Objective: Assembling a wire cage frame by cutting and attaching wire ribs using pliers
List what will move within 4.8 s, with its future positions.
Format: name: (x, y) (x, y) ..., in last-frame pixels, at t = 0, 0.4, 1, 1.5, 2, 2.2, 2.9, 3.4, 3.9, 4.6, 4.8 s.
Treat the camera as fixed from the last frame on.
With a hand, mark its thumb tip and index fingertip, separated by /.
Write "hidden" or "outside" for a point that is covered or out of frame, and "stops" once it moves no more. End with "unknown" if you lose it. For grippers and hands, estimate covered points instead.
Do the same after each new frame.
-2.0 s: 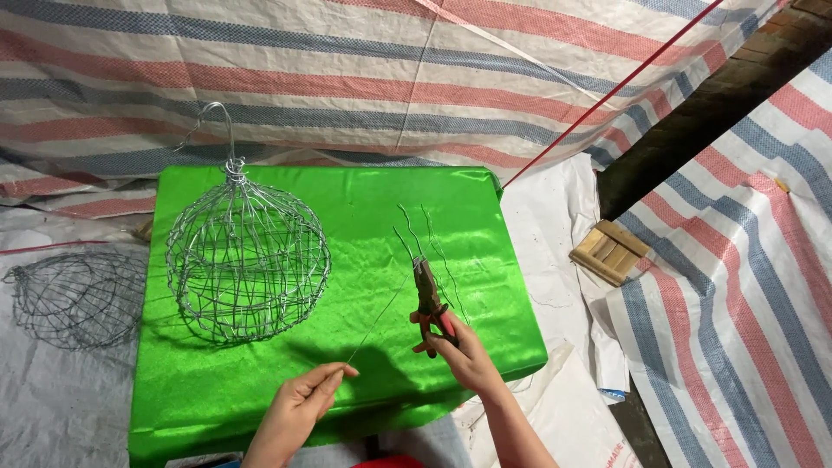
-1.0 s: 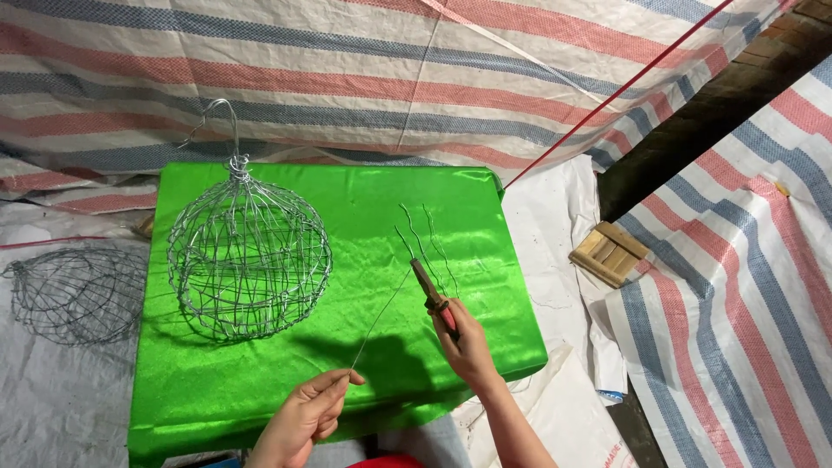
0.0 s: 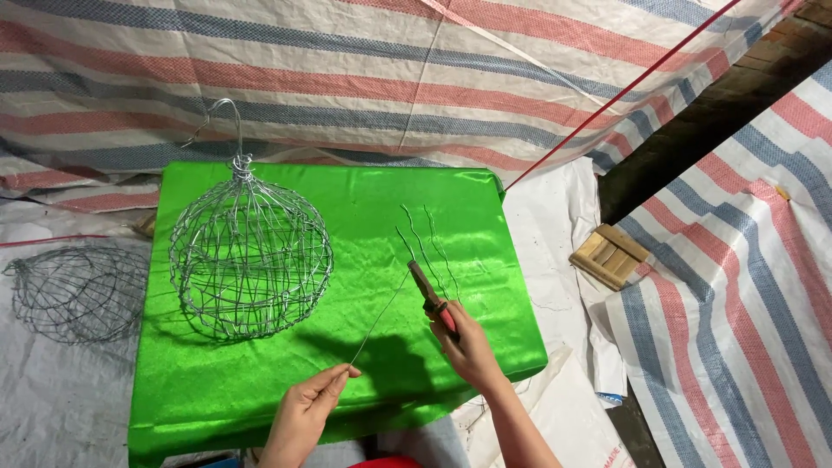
red-handled pliers: (433, 302) (433, 301) (432, 298) (433, 294) (421, 300) (421, 301) (424, 301) (421, 301) (425, 300) (418, 306) (416, 306)
left hand: (345, 383)/(360, 375) (343, 381)/(356, 370) (343, 380)/(351, 365) (340, 381)/(344, 362) (336, 379)/(342, 362) (335, 379)/(341, 362) (334, 375)/(342, 363) (334, 376)/(347, 373) (333, 375)/(343, 366) stops
right hand: (433, 327)/(426, 310) (436, 321)/(434, 305) (432, 319)/(430, 307) (433, 325)/(427, 308) (420, 331)/(409, 317) (418, 330)/(410, 321) (424, 328)/(415, 310) (421, 327)/(417, 319) (424, 321)/(422, 296) (416, 335)/(410, 315) (417, 337)/(407, 319)

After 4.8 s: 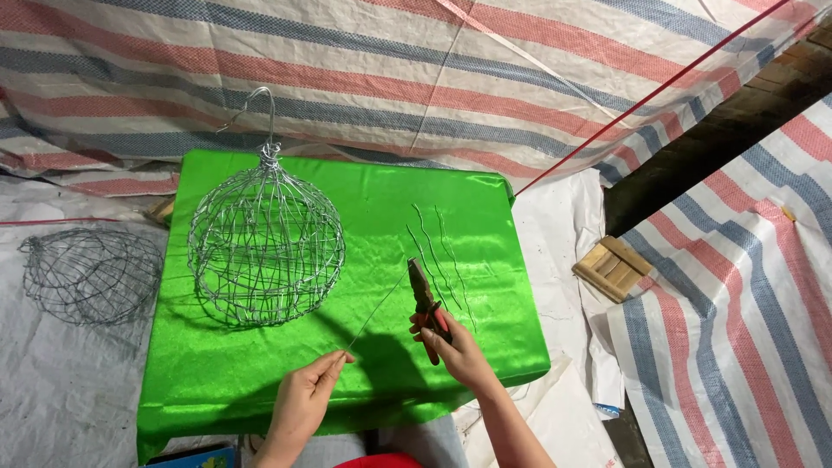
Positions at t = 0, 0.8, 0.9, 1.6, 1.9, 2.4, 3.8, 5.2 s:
red-handled pliers: (425, 303) (434, 299) (433, 300) (421, 314) (410, 327) (490, 305) (503, 302) (446, 297)
thin wire piece: (373, 313) (375, 316) (375, 317) (372, 297) (378, 249) (381, 272) stops
thin wire piece: (455, 264) (455, 264) (455, 264) (455, 264) (455, 264) (455, 264) (468, 260) (412, 297)
left hand: (342, 367)/(353, 358) (344, 375)/(352, 362) (344, 376)/(352, 361) (345, 360)/(354, 345) (358, 332)/(370, 310) (413, 309)/(405, 279) (464, 252)/(463, 249) (404, 316)/(417, 307)
right hand: (425, 334)/(416, 316) (434, 318)/(433, 294) (432, 319)/(432, 296) (421, 347)/(410, 326) (411, 359)/(403, 343) (483, 327)/(480, 309) (496, 325)/(491, 307) (449, 334)/(442, 314)

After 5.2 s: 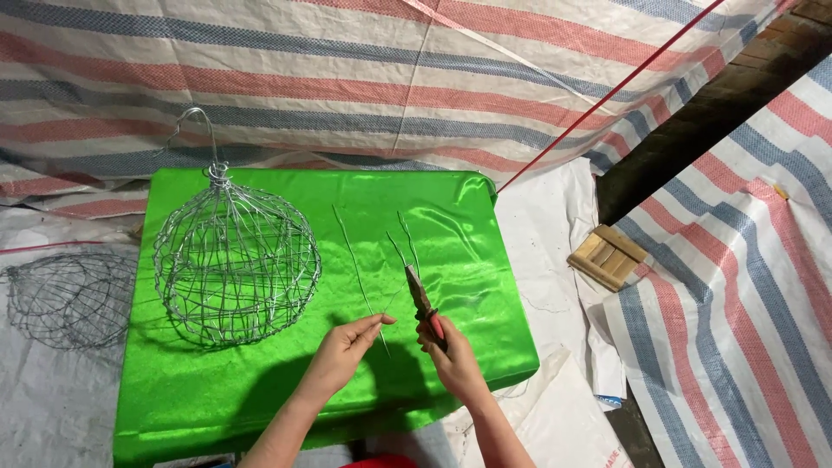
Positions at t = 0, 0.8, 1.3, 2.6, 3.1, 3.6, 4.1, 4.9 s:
red-handled pliers: (424, 308) (426, 310) (419, 330) (422, 318) (425, 312) (415, 318) (418, 314) (405, 327)
thin wire piece: (383, 312) (383, 317) (372, 324) (333, 319) (344, 325) (340, 323) (345, 321) (321, 326)
left hand: (378, 331)/(393, 321) (376, 333)/(388, 321) (364, 335)/(380, 332) (344, 321)/(349, 308) (357, 327)/(362, 315) (354, 323)/(357, 308) (358, 321)/(364, 308) (338, 308)/(350, 292)
right hand: (428, 346)/(420, 326) (427, 339)/(425, 323) (418, 356)/(408, 337) (425, 343)/(422, 318) (425, 337)/(427, 308) (419, 343)/(419, 313) (417, 339)/(415, 318) (402, 356)/(398, 336)

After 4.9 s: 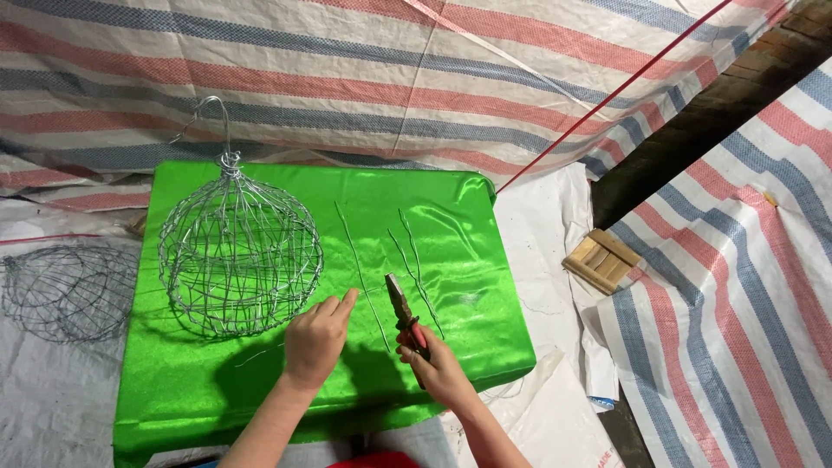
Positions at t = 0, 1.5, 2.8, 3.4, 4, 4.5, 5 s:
red-handled pliers: (407, 322) (407, 335) (402, 329) (419, 322) (426, 313) (412, 327) (409, 327)
thin wire piece: (325, 320) (329, 326) (317, 335) (302, 338) (295, 343) (303, 341) (305, 342)
left hand: (341, 304)/(353, 288) (355, 323)/(362, 319) (347, 324)/(350, 310) (333, 325)/(344, 312) (326, 327)/(341, 314) (339, 330)/(350, 315) (335, 325)/(348, 311)
right hand: (404, 352)/(400, 332) (406, 362)/(399, 339) (403, 355)/(395, 330) (417, 349)/(409, 331) (432, 337)/(428, 311) (410, 357)/(403, 336) (407, 361)/(402, 338)

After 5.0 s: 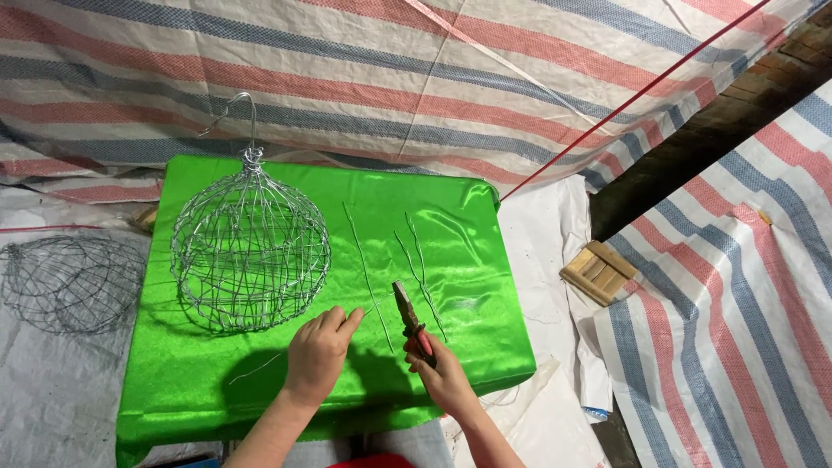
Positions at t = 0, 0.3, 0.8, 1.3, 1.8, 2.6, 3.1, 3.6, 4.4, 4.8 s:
thin wire piece: (312, 338) (319, 343) (317, 337) (316, 334) (324, 327) (335, 327) (331, 325) (331, 326) (337, 331) (347, 331)
left hand: (342, 322)/(355, 309) (346, 329)/(355, 315) (339, 322)/(345, 313) (348, 319)/(350, 314) (350, 317)/(353, 316) (363, 317)/(365, 325) (356, 314)/(362, 320) (354, 314)/(359, 325) (352, 325)/(359, 333) (360, 325)/(370, 337)
right hand: (411, 360)/(407, 337) (404, 360)/(402, 336) (406, 355)/(404, 339) (407, 355)/(403, 341) (411, 351)/(406, 337) (409, 353)/(405, 320) (408, 355)/(401, 334) (407, 354)/(406, 347) (411, 357)/(405, 335) (423, 340)/(420, 313)

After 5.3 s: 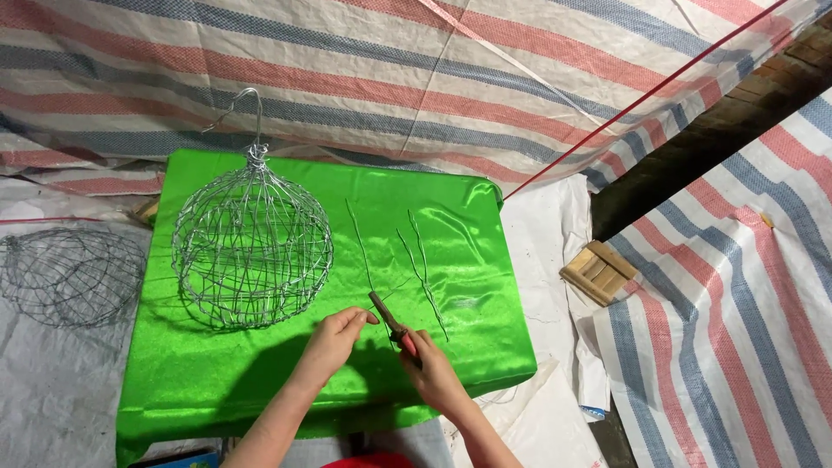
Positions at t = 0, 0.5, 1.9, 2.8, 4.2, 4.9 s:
red-handled pliers: (397, 331) (413, 321) (395, 335) (425, 313) (421, 319) (410, 326)
thin wire piece: (350, 322) (354, 321) (355, 316) (362, 317) (368, 320) (366, 311)
left hand: (363, 318)/(376, 323) (365, 320)/(380, 320) (365, 317)/(374, 314) (370, 326)/(385, 310) (375, 318)/(381, 324) (380, 313)/(386, 319)
right hand: (403, 360)/(397, 330) (413, 347)/(410, 329) (402, 369)/(391, 343) (420, 350)/(417, 331) (423, 343)/(424, 319) (409, 357)/(402, 336)

